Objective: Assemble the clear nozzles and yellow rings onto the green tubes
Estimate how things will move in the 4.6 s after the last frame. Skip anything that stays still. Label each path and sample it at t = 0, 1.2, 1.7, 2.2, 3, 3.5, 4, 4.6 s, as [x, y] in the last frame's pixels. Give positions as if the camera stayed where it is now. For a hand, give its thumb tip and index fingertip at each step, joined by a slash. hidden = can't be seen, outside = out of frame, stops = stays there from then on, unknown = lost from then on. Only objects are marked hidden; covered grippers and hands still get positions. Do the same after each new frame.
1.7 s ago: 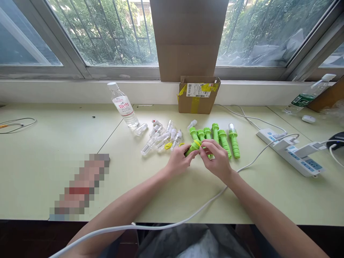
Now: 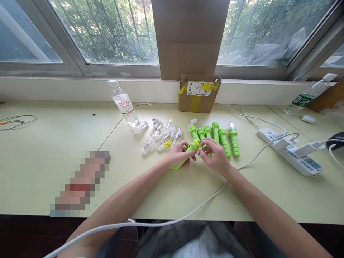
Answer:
green tube: [186, 156] [184, 155] [188, 152] [193, 144] [192, 145] [191, 149] [193, 145] [193, 145]
left hand: [199, 151]/[191, 150] [195, 148]/[196, 151] [198, 152]/[198, 151] [196, 149]/[189, 152] [197, 146]/[189, 157] [196, 144]/[193, 155] [198, 150]/[194, 151] [196, 146]/[190, 156]

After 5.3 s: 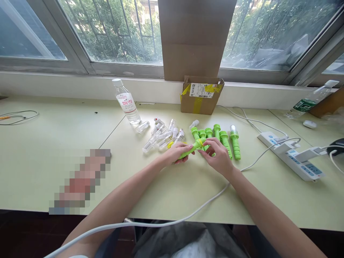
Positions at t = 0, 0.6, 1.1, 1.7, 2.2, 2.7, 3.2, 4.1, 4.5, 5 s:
left hand: [194, 145]/[194, 155] [199, 151]/[195, 147] [200, 148]/[195, 157] [197, 144]/[199, 154] [200, 155]/[199, 155] [198, 152]/[196, 150] [202, 152]/[201, 150] [200, 147]/[200, 153] [196, 147]/[199, 153] [196, 153]/[193, 147]

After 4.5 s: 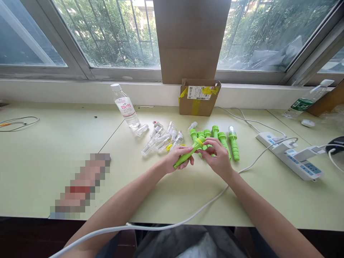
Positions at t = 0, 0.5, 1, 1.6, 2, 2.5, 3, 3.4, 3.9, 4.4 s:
green tube: [188, 154] [193, 149] [192, 147] [188, 154] [187, 156] [193, 149] [190, 155] stops
left hand: [194, 149]/[197, 155] [195, 155]/[191, 149] [198, 152]/[192, 152] [197, 149]/[191, 153] [193, 147]/[195, 155] [201, 154]/[193, 161] [197, 147]/[198, 158] [193, 146]/[199, 159] [191, 145]/[197, 161] [199, 152]/[197, 158]

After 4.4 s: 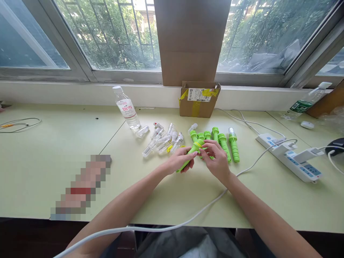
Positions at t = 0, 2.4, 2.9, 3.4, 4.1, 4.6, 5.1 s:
green tube: [190, 155] [205, 152] hidden hidden [201, 156] [193, 155] [192, 157]
yellow ring: [199, 143] [205, 142] hidden hidden [206, 146] [198, 149] [198, 152]
right hand: [202, 151]/[202, 150] [199, 152]/[204, 139] unknown

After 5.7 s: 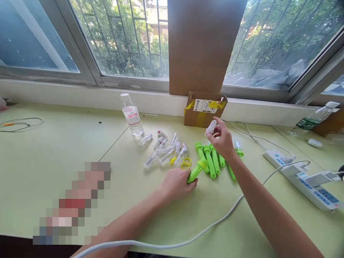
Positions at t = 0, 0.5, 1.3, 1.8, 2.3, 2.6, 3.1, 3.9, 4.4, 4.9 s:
green tube: [197, 171] [199, 169] [197, 169] [196, 168] [187, 161] stops
yellow ring: [203, 165] [204, 161] [202, 161] [200, 159] [188, 152] [188, 155] [186, 153] stops
small white nozzle insert: [211, 128] [212, 151] [210, 154] [207, 152] [189, 141] [188, 144] [187, 141] stops
left hand: [195, 180]/[188, 183] [197, 179]/[189, 183] [195, 177]/[189, 182] [194, 176]/[188, 182] [194, 167]/[185, 174] stops
right hand: [207, 132]/[210, 120] [210, 154]/[212, 142] [213, 154]/[208, 144] [205, 152]/[207, 148] [205, 140]/[198, 137] [186, 163]/[182, 162] [182, 163]/[183, 167] [184, 161]/[182, 163] [180, 163]/[179, 166] [186, 163]/[186, 165]

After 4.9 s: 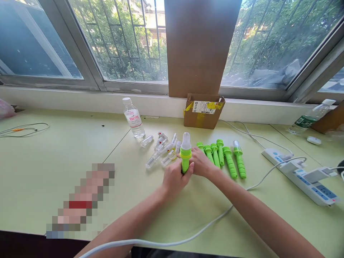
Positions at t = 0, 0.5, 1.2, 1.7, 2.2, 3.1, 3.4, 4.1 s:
green tube: [185, 160] [184, 160] [185, 159] [189, 162] [189, 162] [192, 166] stops
yellow ring: [185, 152] [184, 152] [186, 151] [190, 155] [191, 154] [195, 158] stops
small white nozzle insert: [186, 140] [184, 140] [187, 140] [192, 145] [192, 144] [197, 148] [194, 145] [197, 146]
clear nozzle cap: hidden hidden hidden [207, 124] [197, 132] [200, 145] [196, 142] [201, 144]
left hand: [191, 165]/[186, 172] [190, 164]/[185, 172] [191, 165]/[184, 172] [194, 168]/[186, 174] [194, 168]/[185, 175] [196, 173]/[187, 180] stops
right hand: [186, 162]/[186, 164] [192, 154]/[185, 149] [193, 149]/[189, 143] [210, 120]/[211, 106] [197, 131]/[196, 118] [197, 141]/[196, 137] [198, 138]/[193, 131] [201, 138]/[194, 132]

